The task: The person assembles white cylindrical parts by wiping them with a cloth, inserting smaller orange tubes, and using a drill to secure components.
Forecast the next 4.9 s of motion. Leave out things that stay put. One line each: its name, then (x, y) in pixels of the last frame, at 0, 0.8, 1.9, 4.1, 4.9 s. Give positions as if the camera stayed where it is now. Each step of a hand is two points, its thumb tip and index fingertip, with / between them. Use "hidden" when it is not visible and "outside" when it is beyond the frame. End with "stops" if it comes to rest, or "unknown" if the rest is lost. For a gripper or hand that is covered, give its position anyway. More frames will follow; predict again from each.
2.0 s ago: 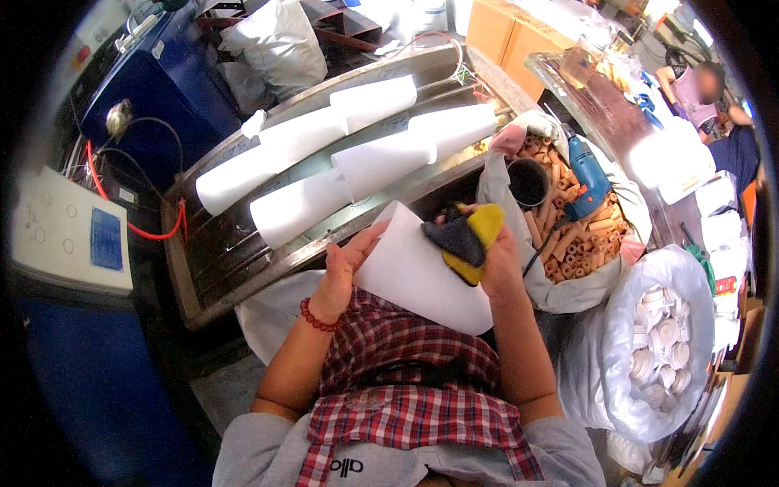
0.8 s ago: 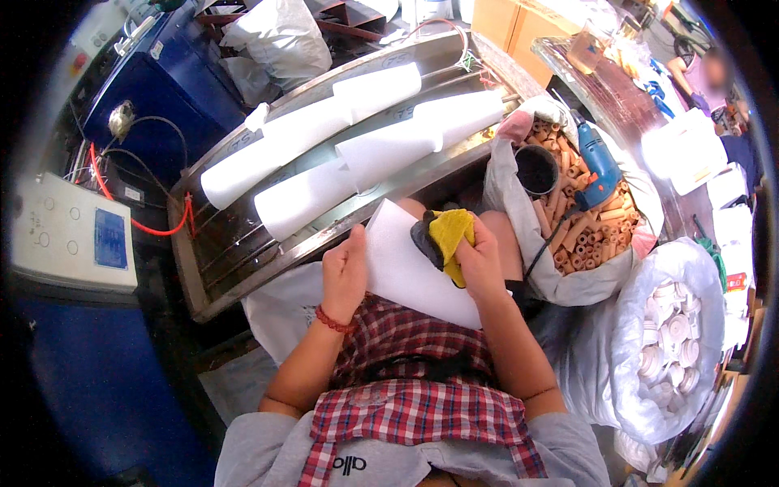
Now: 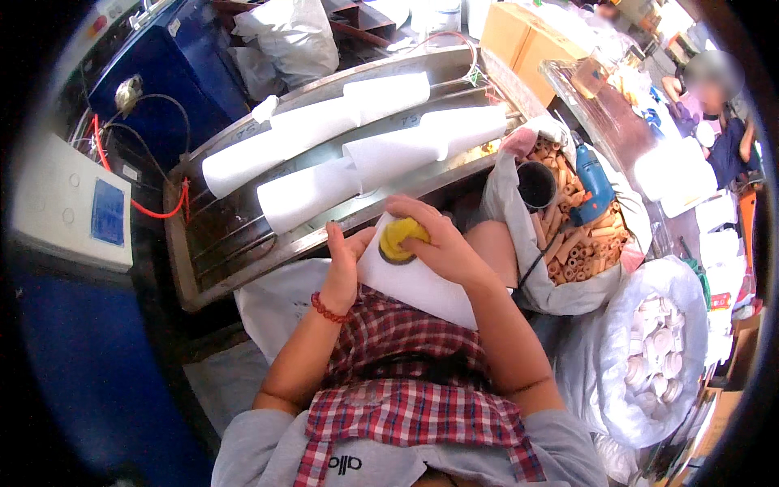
white plastic jug: (420, 278) (392, 259) (240, 237) hidden (224, 237)
yellow and gray cloth: (402, 240) (573, 210) (592, 237) (456, 182) (310, 121)
white plastic jug: (387, 96) (387, 96) (387, 96) (376, 71) (300, 134)
left hand: (329, 220)/(395, 230) (292, 238)/(311, 238) (201, 247)/(206, 255) (359, 49)/(339, 42) (287, 165)/(279, 168)
right hand: (402, 254)/(392, 211) (577, 206)/(574, 189) (612, 219)/(598, 202) (460, 178)/(438, 172) (314, 103)/(314, 91)

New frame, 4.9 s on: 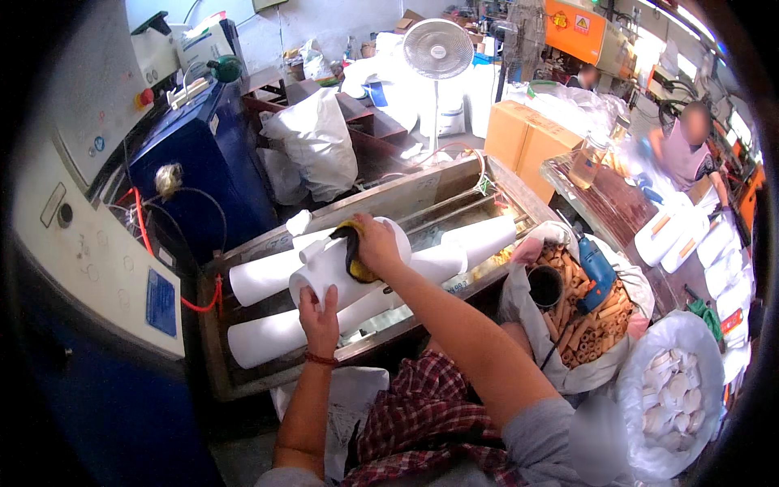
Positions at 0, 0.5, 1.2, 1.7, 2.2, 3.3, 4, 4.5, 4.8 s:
yellow and gray cloth: (353, 251) (281, 306) (341, 332) (355, 258) (445, 298) (606, 332) stops
white plastic jug: (347, 264) (347, 267) (377, 304) (336, 308) (414, 318) (457, 376) (456, 386) (462, 394) (469, 395)
left hand: (335, 289)/(326, 291) (333, 309)/(298, 299) (367, 351)/(327, 325) (309, 332)/(287, 323) (352, 341)/(318, 312) (400, 361)/(381, 336) (429, 376)/(407, 341) (439, 404)/(417, 355) (446, 403)/(420, 354)
right hand: (354, 232)/(353, 220) (290, 295)/(292, 285) (298, 321)/(295, 317) (358, 311)/(351, 286) (457, 255)/(448, 261) (578, 333)/(585, 327) (461, 368)/(462, 348) (447, 379)/(450, 362) (447, 375)/(452, 365)

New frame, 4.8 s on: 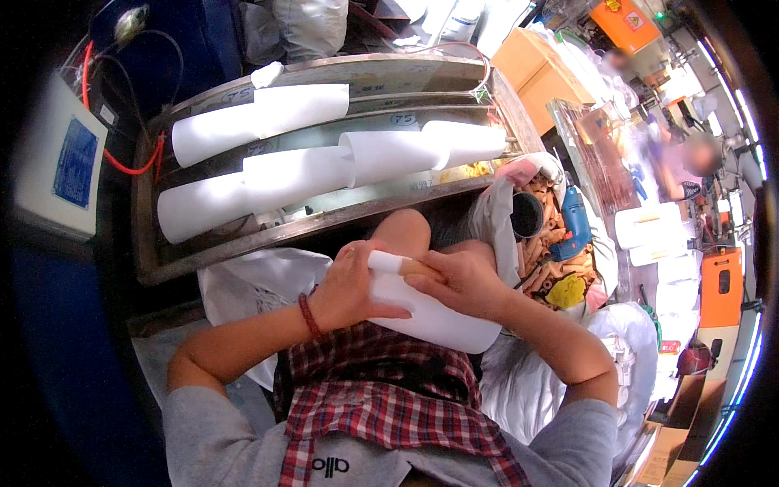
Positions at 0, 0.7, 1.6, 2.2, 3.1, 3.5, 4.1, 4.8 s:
white plastic jug: (432, 313) (419, 305) (428, 233) (388, 246) (329, 165) (318, 165) (301, 167) (294, 158)
orange tube handle: (421, 270) (400, 259) (380, 177) (348, 196) (302, 225) (293, 225) (280, 228) (275, 222)
white round lid: hidden hidden (586, 374) (549, 295) (399, 206) (390, 202) (369, 202) (370, 186)
left hand: (401, 316)/(384, 248) (375, 283)/(359, 233) (366, 172)/(341, 141) (329, 214)/(324, 206) (329, 217)/(335, 215) (322, 218)/(328, 216) (308, 218)/(312, 214) (302, 210)/(304, 203)
right hand: (414, 284)/(419, 272) (446, 278)/(449, 254) (572, 374)/(594, 368) (538, 320)/(573, 284) (396, 241)/(407, 192) (394, 234)/(392, 192) (373, 233)/(380, 181) (375, 212)/(400, 167)

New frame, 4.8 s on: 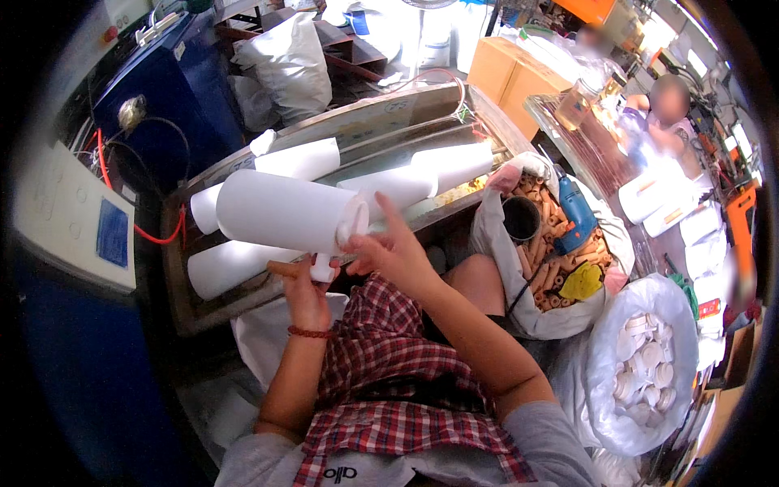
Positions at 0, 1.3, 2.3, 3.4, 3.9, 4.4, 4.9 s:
white plastic jug: (290, 213) (378, 243) (441, 322) stops
orange tube handle: (287, 269) (316, 248) (433, 281) stops
blue electric drill: (576, 214) (576, 214) (585, 223) (569, 288) (547, 284) (533, 284) (534, 283)
left hand: (306, 255)/(308, 249) (335, 258)/(338, 246) (518, 220)/(519, 212) (505, 213)/(507, 208) (450, 216)/(448, 213) (430, 227)/(434, 224) (437, 226)/(443, 221)
right hand: (358, 244)/(378, 202) (481, 291)/(466, 296) (589, 235)/(576, 232) (575, 320)/(559, 314) (562, 313)/(544, 310) (554, 311)/(536, 309) (554, 310)/(537, 308)

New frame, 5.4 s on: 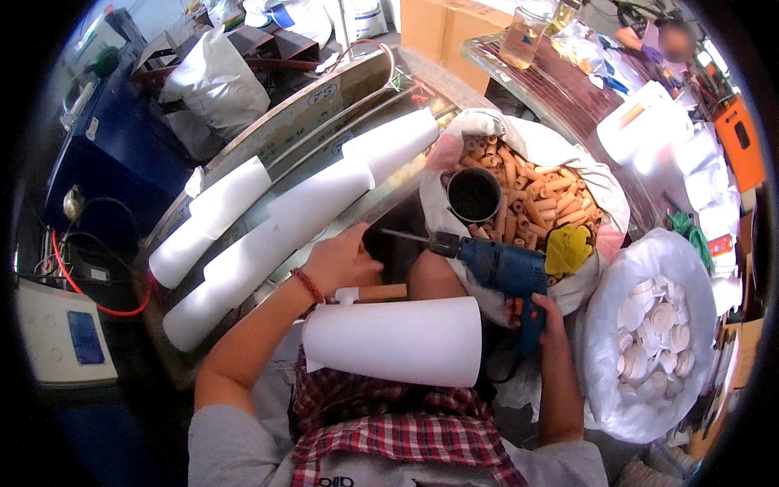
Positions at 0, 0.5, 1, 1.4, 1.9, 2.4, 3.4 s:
white plastic jug: (394, 341) (399, 353) (339, 337) (346, 334) (367, 341) (368, 374) (385, 353)
orange tube handle: (382, 292) (375, 309) (319, 280) (329, 275) (353, 281) (346, 319) (340, 325)
blue electric drill: (504, 269) (501, 269) (499, 278) (499, 280) (492, 283) (487, 293) (554, 174)
small black screw: (376, 229) (368, 239) (362, 266) (360, 273) hidden hidden hidden
left hand: (376, 265)/(364, 228) (368, 327)/(357, 309) (320, 286)/(308, 287) (330, 280)/(326, 278) (358, 291)/(352, 282) (358, 331)/(349, 317) (364, 356)/(341, 312)
right hand: (536, 294)/(516, 290) (535, 288)/(514, 289) (539, 293)/(515, 298) (538, 298)/(517, 297) (531, 302)/(511, 297) (520, 314)/(506, 304) (557, 193)/(552, 194)

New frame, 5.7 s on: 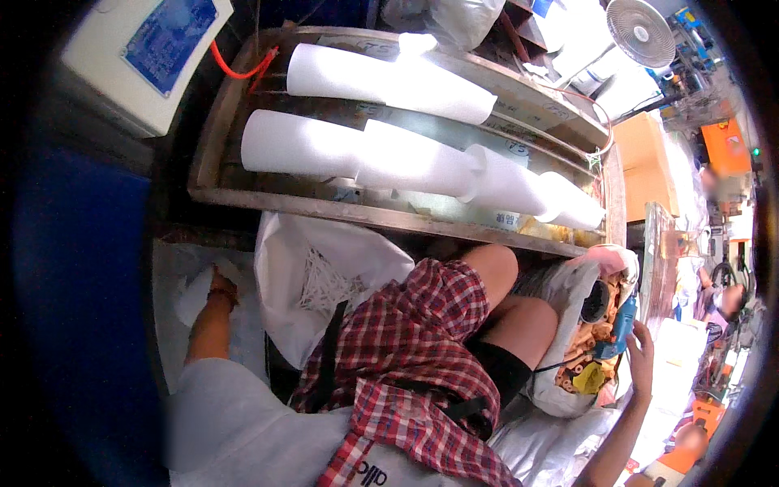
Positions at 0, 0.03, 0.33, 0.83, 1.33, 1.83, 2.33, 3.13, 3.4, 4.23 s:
white plastic jug: (202, 292) (203, 288) (214, 277) (284, 245) (334, 293) (389, 268) (532, 262) (543, 288) (544, 291) (550, 283)
left hand: (235, 271)/(224, 270) (232, 270)/(220, 270) (179, 285)/(187, 294) (204, 241)/(238, 236) (281, 260)/(310, 262) (272, 237)/(321, 226) (471, 246)/(483, 236) (502, 290)/(507, 273) (501, 284)/(500, 270) (515, 249)/(511, 241)
right hand: (628, 344)/(633, 330) (621, 338)/(627, 323) (534, 313)/(536, 287) (377, 346)/(391, 298) (352, 349)/(353, 302) (440, 314)/(461, 278) (540, 304)/(562, 287) (552, 321)/(570, 304) (563, 334)/(576, 311) (575, 323)/(586, 306)

